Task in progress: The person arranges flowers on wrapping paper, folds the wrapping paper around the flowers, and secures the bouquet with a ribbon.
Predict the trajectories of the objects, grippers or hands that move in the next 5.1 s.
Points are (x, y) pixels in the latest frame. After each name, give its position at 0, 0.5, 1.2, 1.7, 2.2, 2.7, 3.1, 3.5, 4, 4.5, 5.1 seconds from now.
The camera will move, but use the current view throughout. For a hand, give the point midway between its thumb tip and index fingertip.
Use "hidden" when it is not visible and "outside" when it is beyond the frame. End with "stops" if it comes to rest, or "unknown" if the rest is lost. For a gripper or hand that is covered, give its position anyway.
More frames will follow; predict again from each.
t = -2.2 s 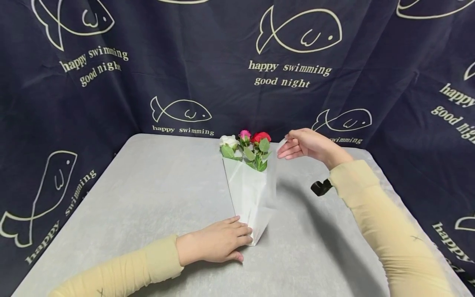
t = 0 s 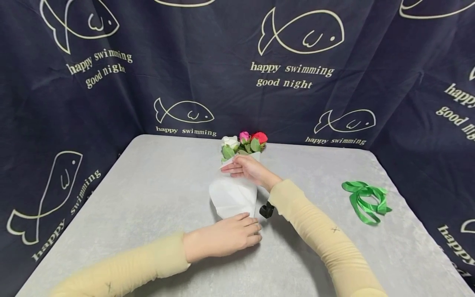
right hand: (236, 163) (233, 162) (266, 152) (267, 151) (265, 155) (253, 186) stops

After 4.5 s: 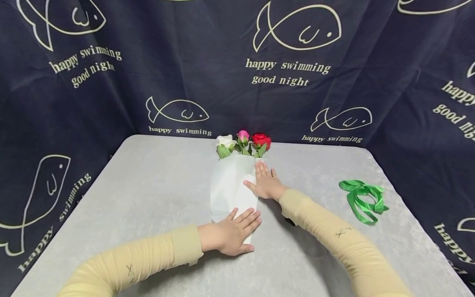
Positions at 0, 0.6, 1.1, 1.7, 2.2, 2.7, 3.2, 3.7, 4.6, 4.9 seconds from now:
right hand: (255, 172) (256, 175) (261, 197) (263, 190) (263, 169) unknown

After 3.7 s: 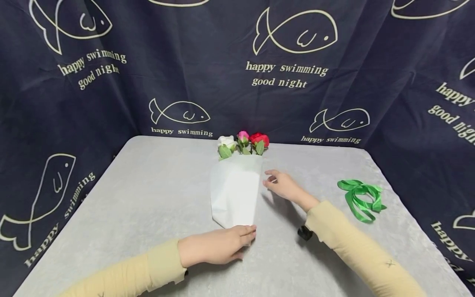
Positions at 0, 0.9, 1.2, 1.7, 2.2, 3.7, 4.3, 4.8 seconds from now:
rose bouquet in white wrapping paper: (238, 184) (239, 184) (240, 183) (240, 184) (239, 184) (226, 181) (207, 183) (193, 186)
left hand: (254, 247) (244, 236) (248, 233) (249, 235) (249, 237) (239, 235) (209, 217) (197, 207)
right hand: (269, 178) (260, 207) (255, 208) (252, 212) (250, 213) (237, 214) (211, 213) (196, 215)

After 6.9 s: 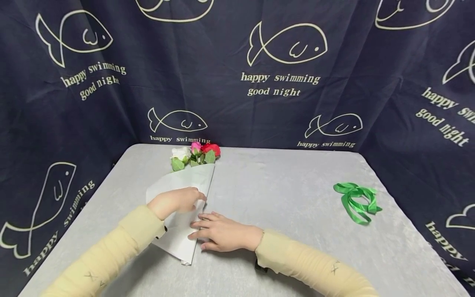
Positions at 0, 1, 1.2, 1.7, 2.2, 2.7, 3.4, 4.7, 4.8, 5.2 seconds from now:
green satin ribbon: (357, 201) (357, 201) (357, 201) (357, 201) (355, 200) (355, 199) (346, 195) (301, 212) (302, 212) (298, 212)
left hand: (204, 205) (246, 178) (242, 179) (235, 183) (231, 187) (231, 188) (233, 189) (240, 191) (238, 193) (227, 196)
right hand: (199, 244) (212, 240) (236, 223) (315, 181) (353, 200) (353, 196) (318, 176) (241, 197) (241, 198) (247, 201)

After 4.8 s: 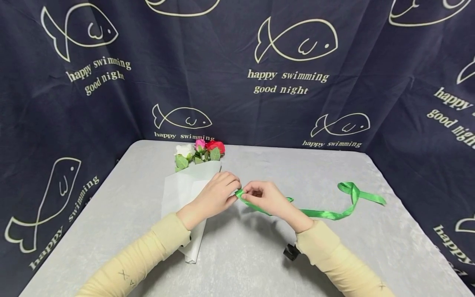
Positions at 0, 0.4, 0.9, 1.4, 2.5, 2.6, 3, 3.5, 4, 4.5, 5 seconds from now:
green satin ribbon: (310, 214) (305, 213) (280, 210) (275, 202) (279, 201) (277, 201) (267, 201) stops
left hand: (243, 192) (233, 195) (219, 203) (205, 202) (174, 204) (170, 204) (158, 200) (168, 190) (211, 220) (205, 212) (206, 202)
right hand: (246, 198) (253, 201) (264, 201) (278, 202) (319, 199) (320, 200) (323, 201) (318, 201) stops

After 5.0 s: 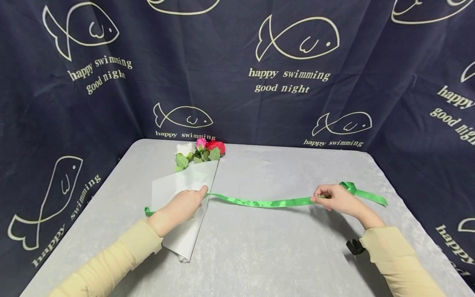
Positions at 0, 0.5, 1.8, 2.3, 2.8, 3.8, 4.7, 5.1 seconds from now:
left hand: (206, 201) (193, 199) (170, 201) stops
right hand: (319, 201) (322, 204) (355, 199) (371, 193) (370, 183) (330, 193) (233, 186) (211, 194)

